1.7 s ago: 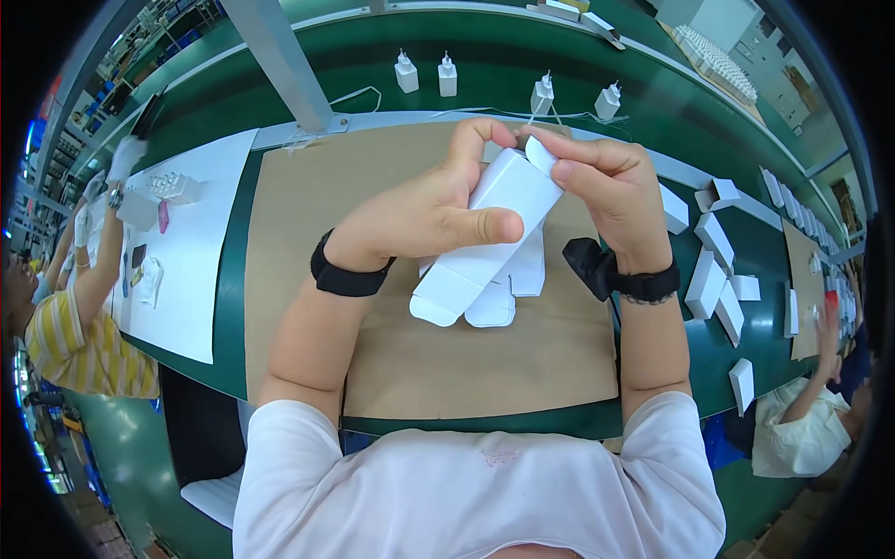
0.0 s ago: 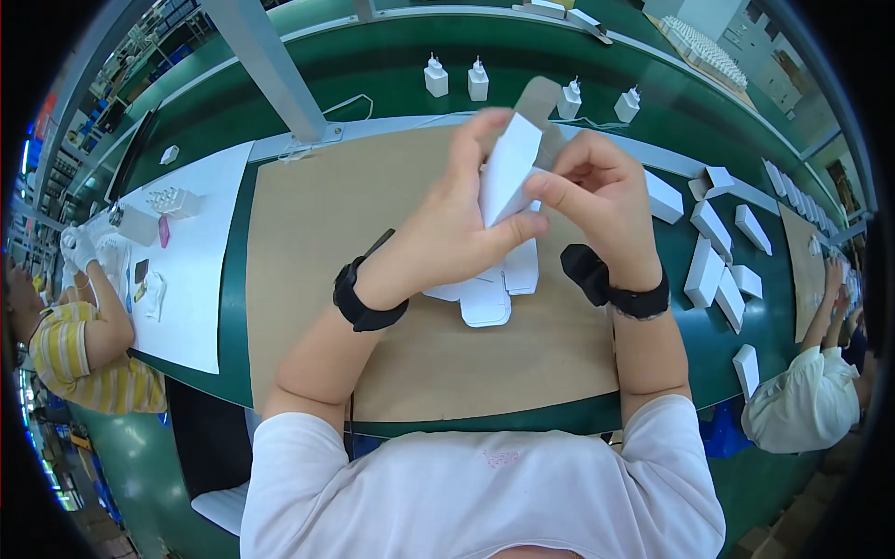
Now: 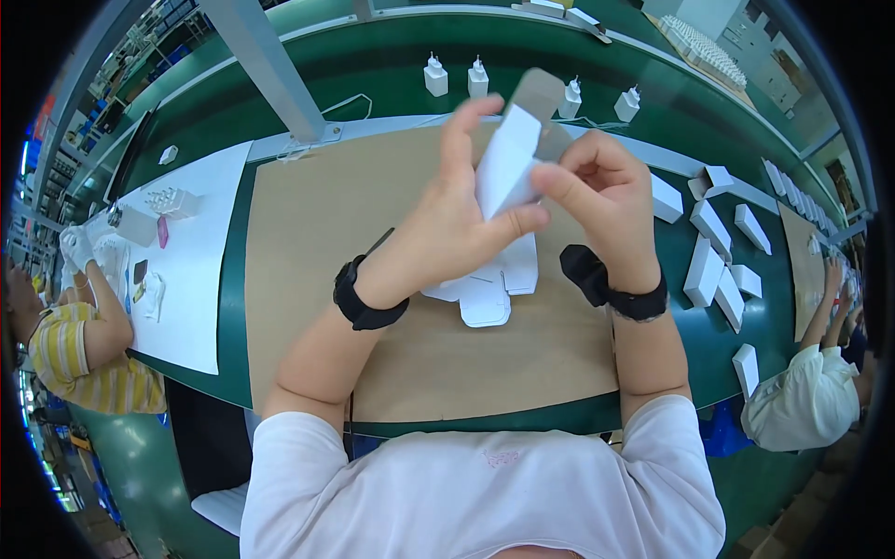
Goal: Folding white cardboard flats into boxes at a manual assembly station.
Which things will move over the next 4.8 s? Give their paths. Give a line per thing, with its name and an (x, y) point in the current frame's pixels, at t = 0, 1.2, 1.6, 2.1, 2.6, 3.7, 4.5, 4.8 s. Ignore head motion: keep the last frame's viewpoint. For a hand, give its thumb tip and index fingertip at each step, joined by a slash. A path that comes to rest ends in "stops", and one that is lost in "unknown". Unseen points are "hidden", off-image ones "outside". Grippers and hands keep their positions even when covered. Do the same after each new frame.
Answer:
white cardboard box: (509, 168) (492, 217) (735, 184) hidden hidden hidden hidden hidden
white cardboard box: hidden hidden (471, 230) (464, 223) (520, 181) (493, 222) (723, 263) (723, 263)
white cardboard box: hidden hidden hidden hidden hidden hidden (476, 228) (487, 210)
left hand: (543, 211)/(494, 103) (539, 231)/(496, 131) (498, 213)/(457, 166) (474, 202)/(452, 144) (551, 235)/(516, 130) (539, 235)/(504, 128) (476, 204)/(448, 132) (515, 203)/(469, 109)
right hand: (532, 186)/(547, 161) (541, 187)/(525, 145) (728, 176)/(731, 155) (509, 185)/(508, 148) (532, 180)/(549, 162) (553, 170)/(531, 136) (515, 189)/(506, 153) (513, 179)/(497, 147)

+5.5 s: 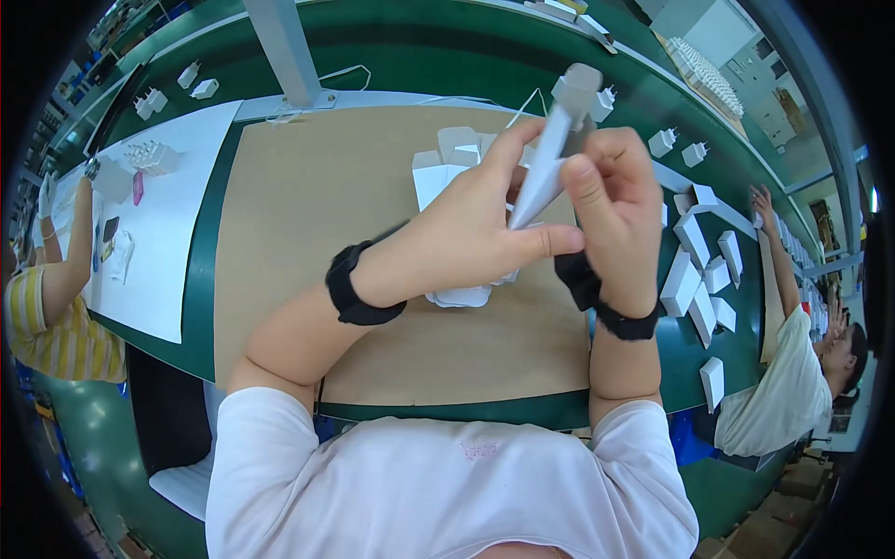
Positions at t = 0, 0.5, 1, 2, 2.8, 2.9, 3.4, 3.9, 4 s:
white cardboard box: (543, 175) (524, 205) (506, 225) hidden hidden hidden hidden hidden hidden
white cardboard box: hidden hidden hidden (464, 218) (538, 163) (533, 160) (557, 192) (518, 217) (523, 222)
left hand: (572, 244)/(533, 109) (570, 217)/(535, 85) (553, 220)/(515, 127) (465, 212)/(438, 164) (539, 189)/(536, 108) (537, 188)/(533, 116) (566, 241)/(543, 126) (559, 196)/(541, 126) (555, 189)/(538, 133)
right hand: (566, 168)/(579, 158) (586, 159)/(572, 126) (574, 163)/(556, 132) (587, 174)/(591, 146) (557, 153)/(566, 113) (549, 159)/(556, 134) (568, 186)/(594, 182) (574, 163)/(564, 152) (578, 165)/(562, 150)

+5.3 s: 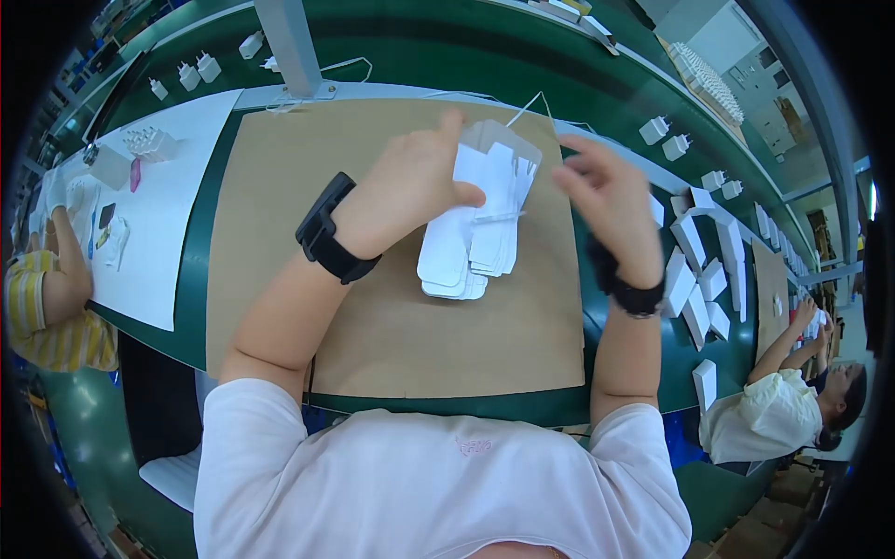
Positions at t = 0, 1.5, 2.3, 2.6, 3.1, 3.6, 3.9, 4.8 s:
white cardboard box: (464, 210) (524, 171) (524, 223) (514, 199) (504, 209) (512, 212) (582, 170) hidden
white cardboard box: hidden hidden hidden hidden hidden hidden (468, 181) (516, 163)
left hand: (476, 196)/(461, 129) (573, 243)/(523, 127) (565, 244)/(533, 136) (555, 184)/(518, 107) (550, 199)/(512, 113) (554, 227)/(525, 117) (503, 182)/(461, 107) (532, 207)/(527, 137)
right hand: (567, 173)/(572, 143) (547, 170)/(553, 148) (590, 184)/(588, 203) (569, 147)/(565, 122) (569, 168)/(585, 105) (572, 172)/(550, 146) (647, 163)/(651, 136) (527, 177)/(539, 152)

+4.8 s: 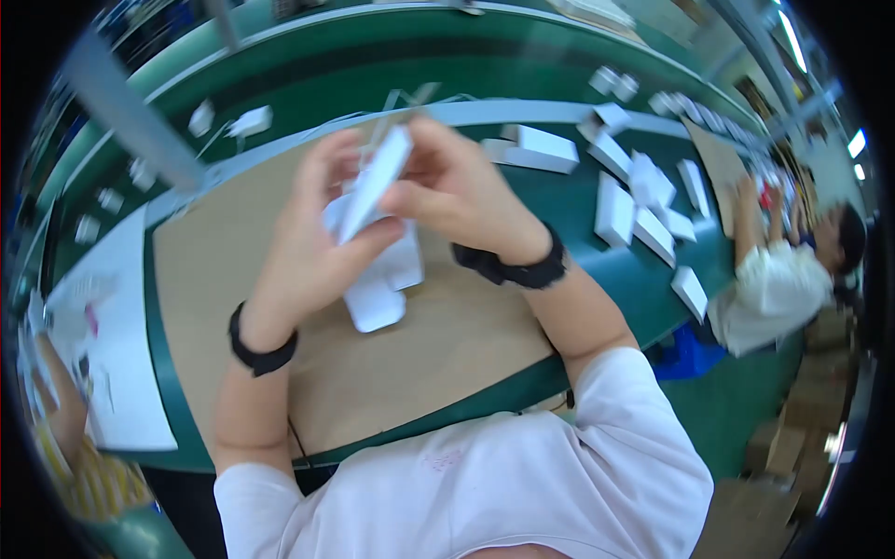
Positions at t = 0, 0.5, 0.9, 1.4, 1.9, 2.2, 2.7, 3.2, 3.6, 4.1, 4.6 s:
white cardboard box: (372, 182) (381, 229) (374, 231) (372, 233) hidden hidden hidden hidden hidden hidden hidden
white cardboard box: hidden hidden hidden hidden (355, 234) (354, 197) (379, 208) (372, 234) (376, 231) hidden hidden
white cardboard box: hidden hidden hidden hidden hidden hidden hidden hidden hidden (364, 235) (370, 195)
left hand: (400, 219)/(369, 152) (399, 208)/(352, 135) (405, 218)/(351, 140) (406, 217)/(347, 140) (357, 225)/(318, 160) (375, 205)/(335, 132) (411, 215)/(341, 111) (392, 202)/(355, 144) (404, 214)/(349, 139) (367, 233)/(326, 176) (395, 213)/(351, 139)
right hand: (384, 191)/(391, 159) (392, 165)/(387, 167) (418, 157)/(396, 139) (418, 177)/(390, 154) (455, 141)/(453, 107) (370, 197)/(360, 151) (402, 161)/(407, 139) (411, 160)/(385, 143) (417, 160)/(386, 147) (558, 80)/(560, 66) (384, 180)/(393, 162)

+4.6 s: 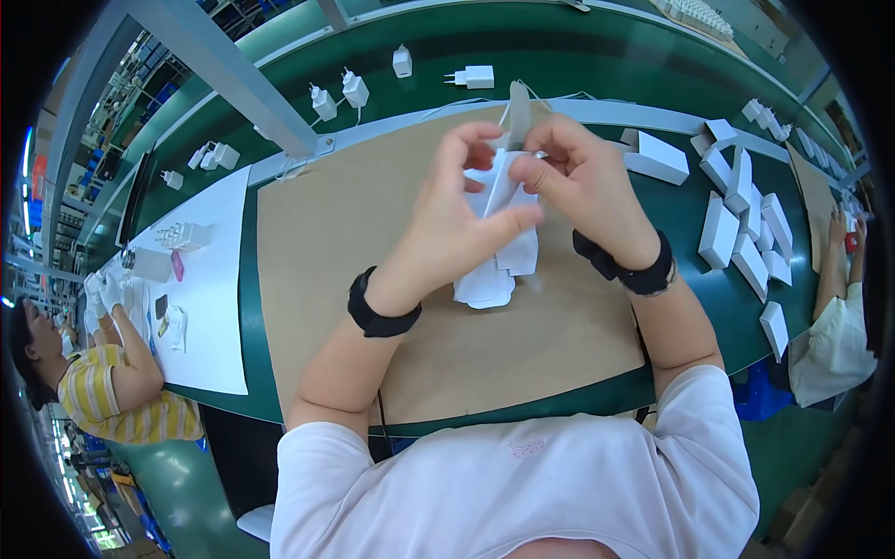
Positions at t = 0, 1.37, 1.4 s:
white cardboard box: (501, 182) (514, 189) (542, 158)
left hand: (523, 201)/(484, 125) (513, 192)/(450, 122) (503, 190)/(440, 123)
right hand: (516, 168)/(524, 153) (579, 138)/(557, 114) (607, 118)/(591, 93)

